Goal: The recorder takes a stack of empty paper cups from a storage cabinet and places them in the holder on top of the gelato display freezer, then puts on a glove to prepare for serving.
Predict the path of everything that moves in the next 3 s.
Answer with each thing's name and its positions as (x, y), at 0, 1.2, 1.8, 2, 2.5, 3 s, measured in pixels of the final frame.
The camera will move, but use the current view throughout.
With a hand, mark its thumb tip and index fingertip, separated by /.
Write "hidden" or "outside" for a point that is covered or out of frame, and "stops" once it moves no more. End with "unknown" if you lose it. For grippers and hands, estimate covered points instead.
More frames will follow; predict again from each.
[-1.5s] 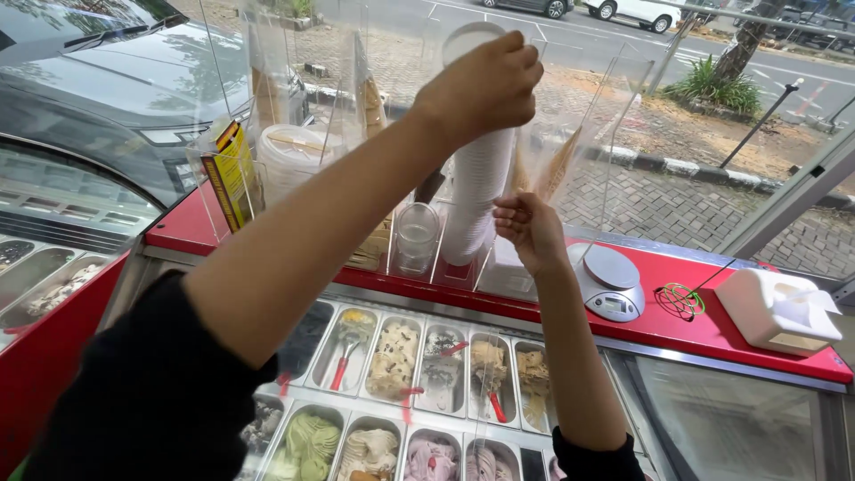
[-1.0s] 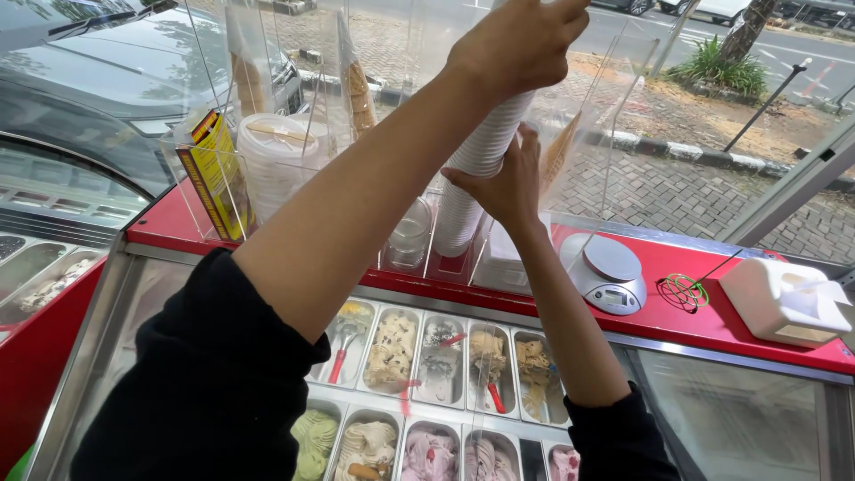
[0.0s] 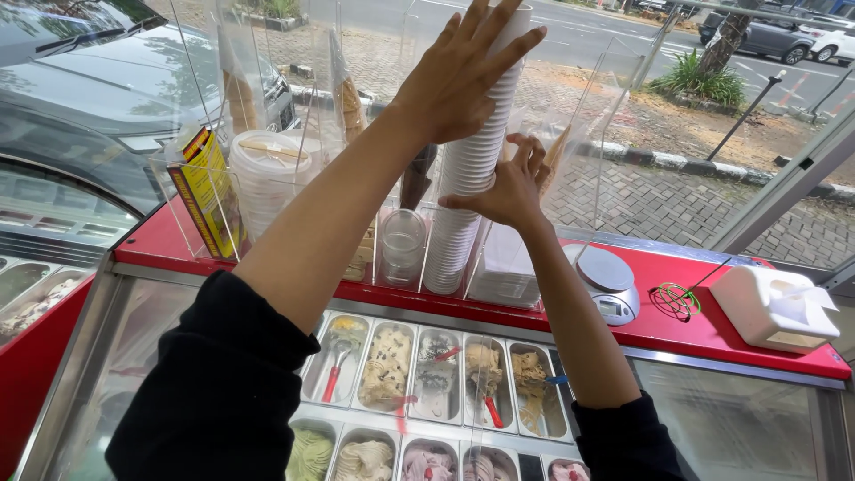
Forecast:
tall stack of white paper cups: (486, 99) (478, 85) (485, 51) (483, 22) outside outside
left hand: (484, 88)/(537, 25) (487, 167)/(464, 98) (503, 115)/(468, 43) (500, 79)/(464, 0) outside (492, 3)/outside
right hand: (442, 204)/(476, 162) (441, 202)/(473, 163) (458, 149)/(490, 124) (457, 119)/(493, 93) (458, 65)/(460, 55) (466, 32)/(476, 31)

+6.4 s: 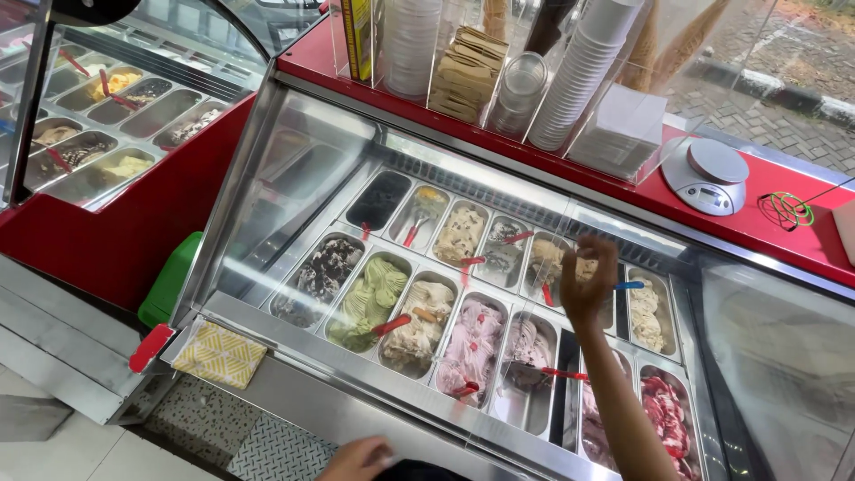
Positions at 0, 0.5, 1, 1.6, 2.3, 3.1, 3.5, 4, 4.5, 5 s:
right hand: (573, 249)/(580, 243) (532, 362)/(539, 354) (525, 361)/(530, 350) (501, 375)/(502, 369) (509, 370)/(502, 361) (449, 419)/(455, 391) (442, 359)/(459, 325) (457, 365)/(464, 343) (473, 328)/(485, 296) (504, 312)/(511, 302)

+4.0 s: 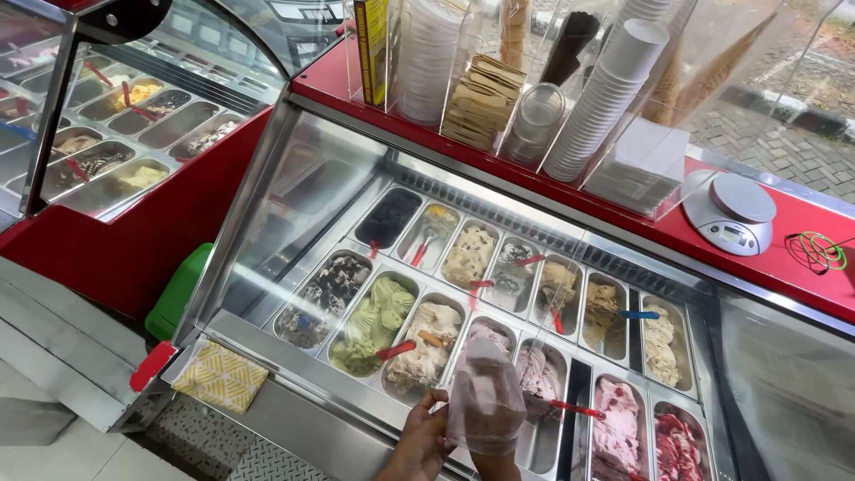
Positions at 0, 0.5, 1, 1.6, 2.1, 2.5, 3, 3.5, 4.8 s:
white paper cup: (635, 48) (635, 48) (635, 48) (635, 48) (644, 61) (692, 12) (730, 53) (643, 301) (615, 68)
white paper cup: hidden hidden hidden hidden hidden (669, 32) hidden hidden outside
left hand: (453, 414)/(446, 398) (486, 432)/(480, 419) (473, 452)/(463, 446) (412, 437)/(404, 433) (364, 451)/(343, 433) (348, 407)/(305, 376) (390, 406)/(336, 366) outside outside
right hand: (458, 395)/(466, 373) (475, 363)/(489, 328) (509, 345)/(516, 332) (619, 162)/(673, 110) (667, 46)/(669, 50) outside/(727, 4) (766, 54)/(768, 57) (664, 317)/(665, 318) (469, 145)/(485, 117)

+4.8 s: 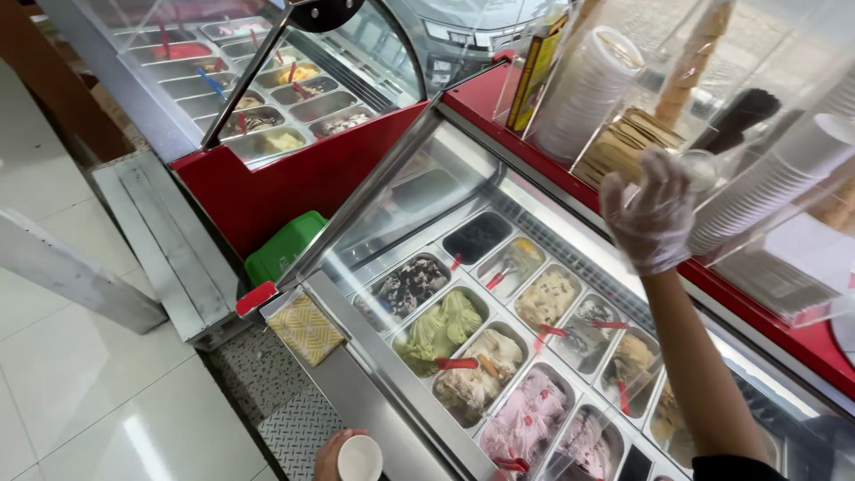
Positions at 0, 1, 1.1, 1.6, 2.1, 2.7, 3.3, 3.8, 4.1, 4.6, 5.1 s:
white paper cup: (358, 458) (351, 291) (352, 288) (351, 312) (368, 350) (318, 291) (277, 276) (328, 244) (349, 231) (354, 227) (356, 224)
sliding glass freezer lid: (492, 321) (492, 321) (508, 293) (506, 302) (565, 359) outside (688, 467) stops
red-handled gelato spatula: (454, 363) (454, 363) (454, 363) (454, 363) (454, 363) (454, 363) (440, 356) (429, 351) (438, 335) (442, 352) (422, 372)
left hand: (360, 474)/(359, 458) (370, 298)/(357, 285) (367, 297)/(357, 285) (364, 314)/(345, 290) (376, 351)/(381, 335) (319, 276)/(325, 281) (258, 259)/(276, 265) (335, 237)/(334, 229) (358, 236)/(358, 222) (362, 231)/(362, 218) (363, 228)/(363, 216)
right hand: (614, 179)/(643, 157) (402, 179)/(405, 160) (402, 184)/(406, 168) (353, 218)/(359, 200) (413, 282)/(414, 277) (506, 369)/(516, 384) (446, 358)/(452, 368) (433, 357)/(438, 358) (443, 332)/(451, 348) (451, 362)/(465, 361) (431, 381)/(428, 385)

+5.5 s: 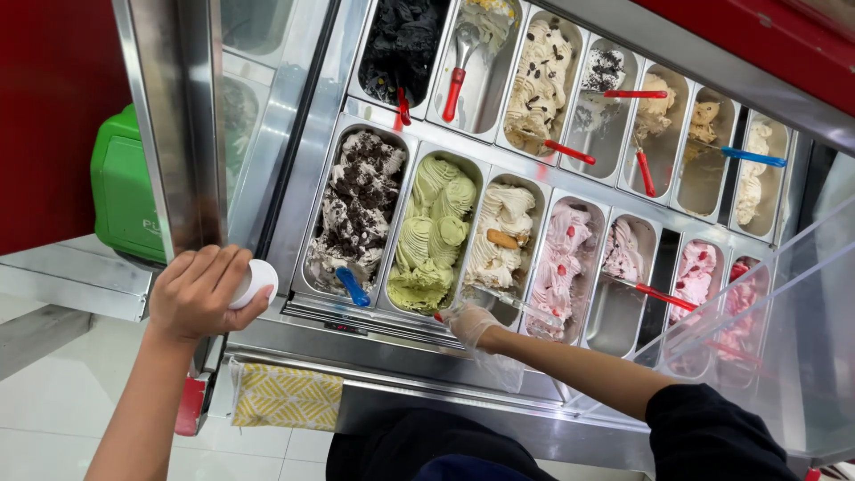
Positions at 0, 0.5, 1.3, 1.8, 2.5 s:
white paper cup: (254, 285) (253, 276) (259, 266) (256, 274) (258, 284)
red-handled gelato spatula: (441, 317) (452, 291) (461, 267) (447, 299) (439, 309)
left hand: (268, 278)/(244, 253) (267, 267)/(236, 247) (277, 263)/(246, 238) (272, 270)/(242, 245) (274, 280)/(243, 255)
right hand: (443, 311)/(457, 329) (456, 302)/(451, 309) (456, 267)/(469, 265) (448, 300)/(474, 310) (436, 318)/(434, 318)

